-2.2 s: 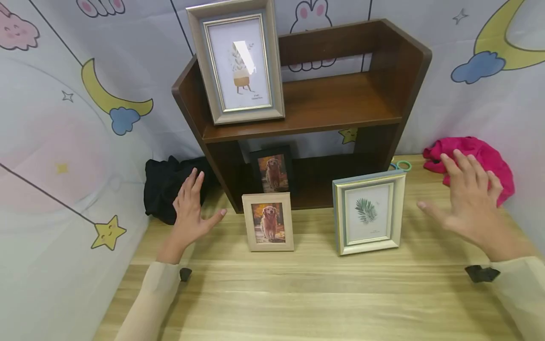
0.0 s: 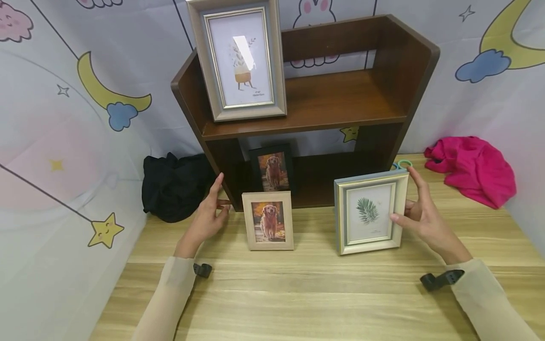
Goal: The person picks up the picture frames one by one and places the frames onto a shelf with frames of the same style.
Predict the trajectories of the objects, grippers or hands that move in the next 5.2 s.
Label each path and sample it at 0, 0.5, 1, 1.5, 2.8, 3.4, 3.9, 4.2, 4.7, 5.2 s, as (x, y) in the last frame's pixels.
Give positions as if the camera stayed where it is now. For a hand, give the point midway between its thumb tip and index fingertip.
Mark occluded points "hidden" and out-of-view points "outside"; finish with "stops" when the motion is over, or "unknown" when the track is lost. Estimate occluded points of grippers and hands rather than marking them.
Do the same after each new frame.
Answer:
cream and blue frame with leaf print: (370, 213) (370, 213) (370, 213) (370, 213) (372, 206) (375, 201) (379, 195) (381, 191) (389, 180) (393, 165)
right hand: (397, 192) (398, 192) (397, 191) (395, 190) (403, 186) (408, 179) (415, 173) (417, 167) (429, 154) (435, 137)

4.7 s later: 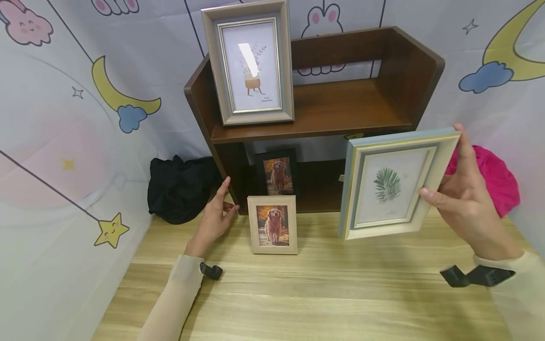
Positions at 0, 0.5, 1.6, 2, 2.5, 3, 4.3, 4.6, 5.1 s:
cream and blue frame with leaf print: (394, 186) (398, 170) (412, 131) (412, 109) (397, 90) (382, 72) (348, 51) (347, 50) (345, 54)
right hand: (434, 161) (439, 144) (463, 96) (465, 73) (448, 58) (429, 43) (393, 16) (391, 15) (386, 22)

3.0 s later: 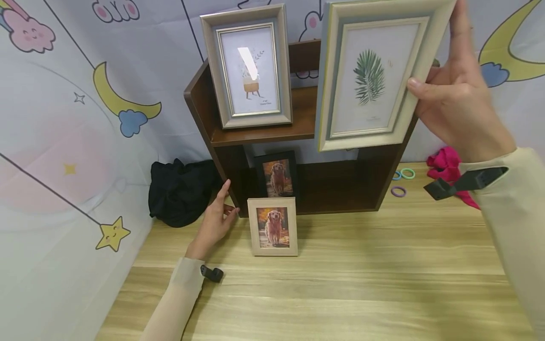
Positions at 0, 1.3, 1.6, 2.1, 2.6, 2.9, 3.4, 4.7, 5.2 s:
cream and blue frame with leaf print: (377, 75) (344, 54) (343, 53) (341, 57) stops
right hand: (423, 45) (387, 19) (385, 19) (381, 25) (380, 25) (380, 25) (378, 26) (399, 63) (386, 118)

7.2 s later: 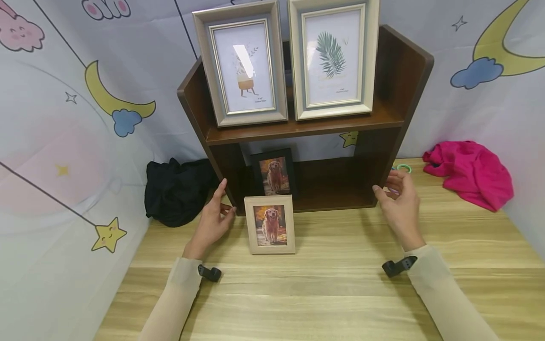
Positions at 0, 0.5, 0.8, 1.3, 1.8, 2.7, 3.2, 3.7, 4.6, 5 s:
small light wood frame with dog photo: (270, 224) (270, 224) (270, 224) (270, 224) (270, 224) (270, 224) (270, 224) (269, 224) (279, 221) (289, 210)
left hand: (230, 195) (231, 195) (231, 195) (230, 196) (238, 197) (249, 204) (252, 208) (253, 208) (264, 207) (273, 196)

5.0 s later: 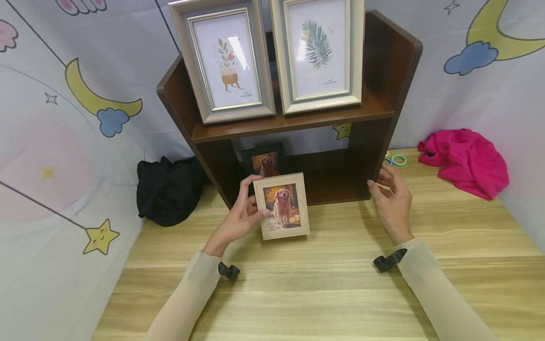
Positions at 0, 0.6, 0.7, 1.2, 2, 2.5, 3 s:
small light wood frame with dog photo: (282, 207) (304, 191) (308, 188) (320, 175) (327, 166) stops
left hand: (265, 192) (287, 176) (291, 174) (304, 162) (312, 154) stops

